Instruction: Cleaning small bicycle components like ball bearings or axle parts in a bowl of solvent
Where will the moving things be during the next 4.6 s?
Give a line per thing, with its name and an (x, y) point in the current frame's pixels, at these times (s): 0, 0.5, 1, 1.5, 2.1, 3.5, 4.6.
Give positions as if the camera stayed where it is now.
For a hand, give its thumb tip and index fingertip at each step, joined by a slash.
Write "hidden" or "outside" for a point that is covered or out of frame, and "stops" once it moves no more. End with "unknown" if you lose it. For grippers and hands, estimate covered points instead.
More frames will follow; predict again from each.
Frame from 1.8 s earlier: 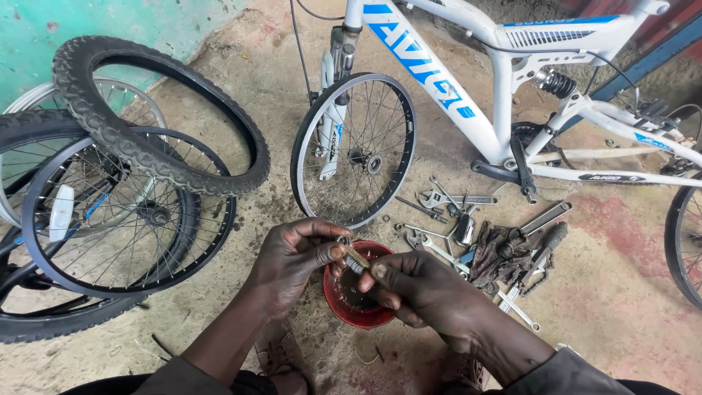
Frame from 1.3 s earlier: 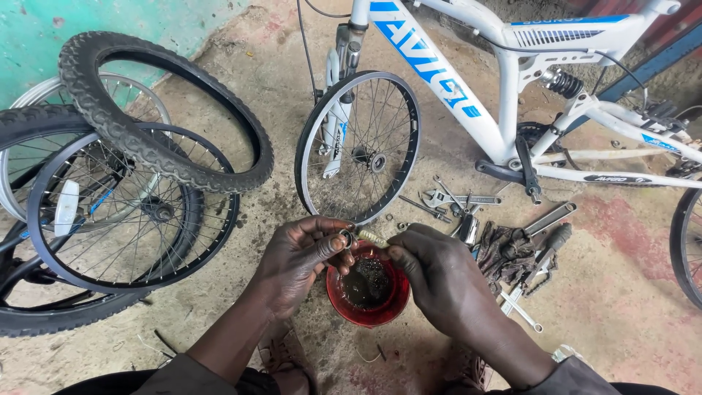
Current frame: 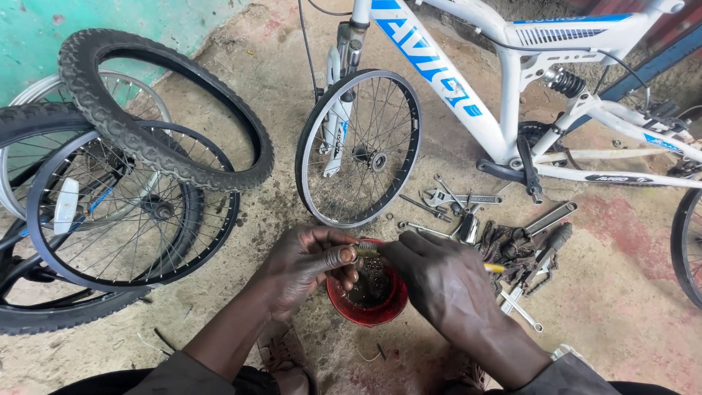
yellow-handled toothbrush: (375, 250) (375, 255) (365, 260) (377, 252) (369, 259) (381, 248) (371, 265)
left hand: (350, 256)/(358, 246) (355, 256)/(359, 250) (362, 261)/(362, 255) (358, 260)/(360, 253) (363, 262)/(369, 250) (361, 255)/(368, 242) (357, 262)/(356, 250)
right hand: (385, 256)/(388, 257) (381, 258)/(381, 263) (370, 266)/(375, 299) (388, 264)/(377, 251) (381, 266)/(369, 287) (392, 253)/(393, 257) (376, 268)/(373, 297)

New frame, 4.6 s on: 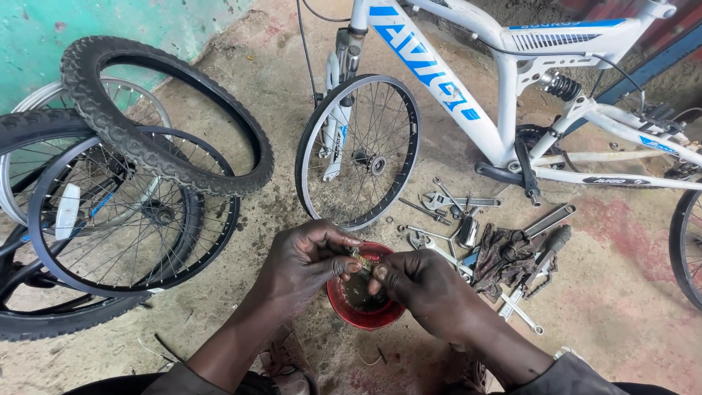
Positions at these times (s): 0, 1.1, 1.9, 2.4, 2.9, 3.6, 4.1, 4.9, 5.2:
yellow-handled toothbrush: (370, 267) (379, 255) (374, 255) (373, 256) (377, 260) (376, 257) (375, 259) (372, 260) (375, 266)
left hand: (356, 264)/(355, 252) (361, 271)/(362, 238) (353, 260)/(361, 250) (358, 259)/(363, 255) (356, 265)/(364, 257) (359, 267)/(363, 245) (361, 268)/(366, 246) (359, 263)/(362, 248) (361, 265)/(367, 252)
right hand: (375, 270)/(372, 298) (396, 262)/(405, 285) (392, 270)/(379, 252) (405, 257)/(385, 252) (403, 266)/(392, 257) (384, 262)/(388, 264) (394, 264)/(394, 269) (397, 270)/(379, 274) (406, 287)/(379, 269)

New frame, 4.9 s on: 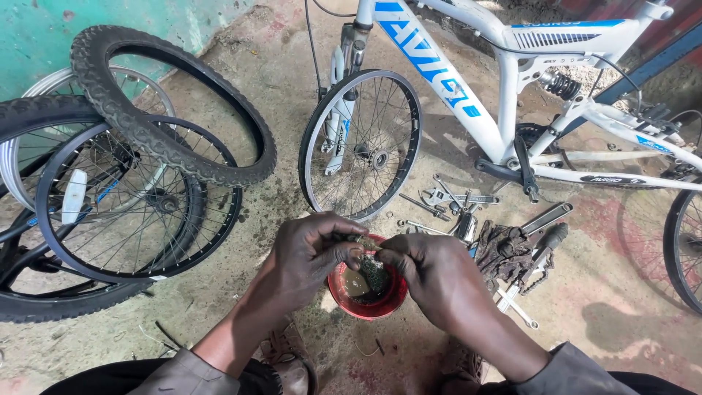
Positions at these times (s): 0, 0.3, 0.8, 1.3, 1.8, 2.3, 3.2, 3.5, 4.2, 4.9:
yellow-handled toothbrush: (373, 247) (376, 252) (374, 251) (376, 253) (375, 246) (378, 256) (384, 239) (383, 243) (378, 246) (414, 250)
small metal bearing ring: (360, 241) (364, 245) (361, 247) (357, 248) (361, 243) (358, 247) (356, 235) (354, 235) (360, 239) (363, 256)
left hand: (361, 249)/(364, 233) (363, 251)/(368, 239) (366, 261)/(366, 241) (367, 260)/(374, 238) (362, 254)/(368, 246) (362, 258)/(374, 236) (362, 250)/(355, 233) (362, 251)/(355, 233) (361, 252)/(359, 228) (370, 250)/(368, 254)
right hand: (397, 256)/(380, 260) (405, 273)/(379, 255) (411, 248)/(411, 275) (408, 263)/(383, 263) (401, 258)/(386, 243) (388, 262)/(380, 263) (399, 247)/(408, 262) (396, 250)/(403, 253) (402, 257)/(381, 263) (410, 268)/(422, 261)

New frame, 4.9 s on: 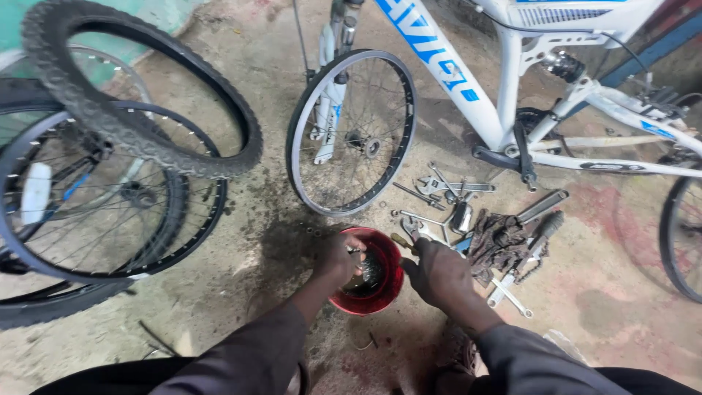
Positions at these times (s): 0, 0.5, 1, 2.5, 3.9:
yellow-handled toothbrush: (408, 246) (371, 259) (400, 277) (398, 295) (381, 257)
red plastic bowl: (361, 271) (335, 271) (359, 295) (353, 291) (353, 291)
left hand: (363, 245)/(360, 249) (350, 281)/(347, 274) (349, 288)/(352, 288) (350, 260)/(347, 241) (346, 253)/(354, 228)
right hand: (405, 265)/(417, 257) (371, 270)/(378, 269) (397, 278)/(402, 283) (417, 292)/(410, 304) (395, 262)/(404, 273)

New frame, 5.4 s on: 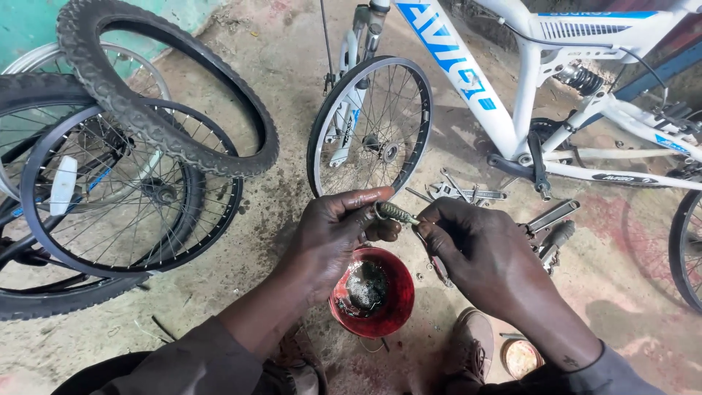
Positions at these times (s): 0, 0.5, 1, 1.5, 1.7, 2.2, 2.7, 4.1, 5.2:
yellow-handled toothbrush: (410, 219) (398, 213) (411, 189) (400, 197) (397, 213) (395, 214) (389, 215) (401, 200) (397, 212)
small metal bearing ring: (381, 210) (370, 201) (365, 189) (371, 197) (371, 200) (368, 201) (361, 194) (372, 197) (373, 210)
left hand: (381, 218)/(390, 192) (377, 215)/(376, 187) (369, 201)/(369, 181) (371, 208)/(376, 190) (372, 213)/(374, 190) (361, 213)/(370, 190) (356, 203)/(362, 184) (371, 201)/(370, 196) (364, 206)/(372, 202)
right hand: (421, 226)/(426, 245) (414, 219)/(418, 232) (425, 199)/(431, 222) (416, 207)/(420, 210) (410, 215)/(406, 226) (408, 215)/(413, 237) (401, 218)/(415, 242) (417, 207)/(414, 206) (423, 223)/(402, 209)

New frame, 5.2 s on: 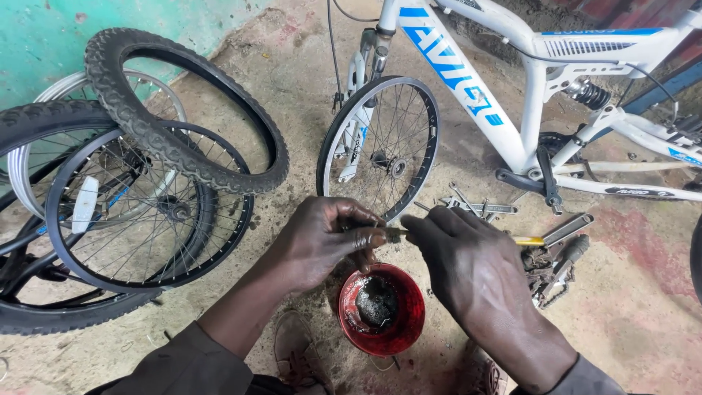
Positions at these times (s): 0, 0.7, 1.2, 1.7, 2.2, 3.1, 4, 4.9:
left hand: (370, 226)/(378, 222) (373, 235)/(374, 218) (375, 233)/(378, 221) (380, 243)/(385, 218) (382, 245)/(387, 218) (388, 243)/(390, 208) (386, 236)/(381, 214) (378, 232)/(374, 214)
right hand: (429, 244)/(408, 230) (420, 248)/(397, 230) (434, 247)/(407, 232) (412, 254)/(397, 245) (417, 240)/(432, 283) (415, 234)/(405, 225) (419, 233)/(413, 224) (423, 233)/(416, 234)

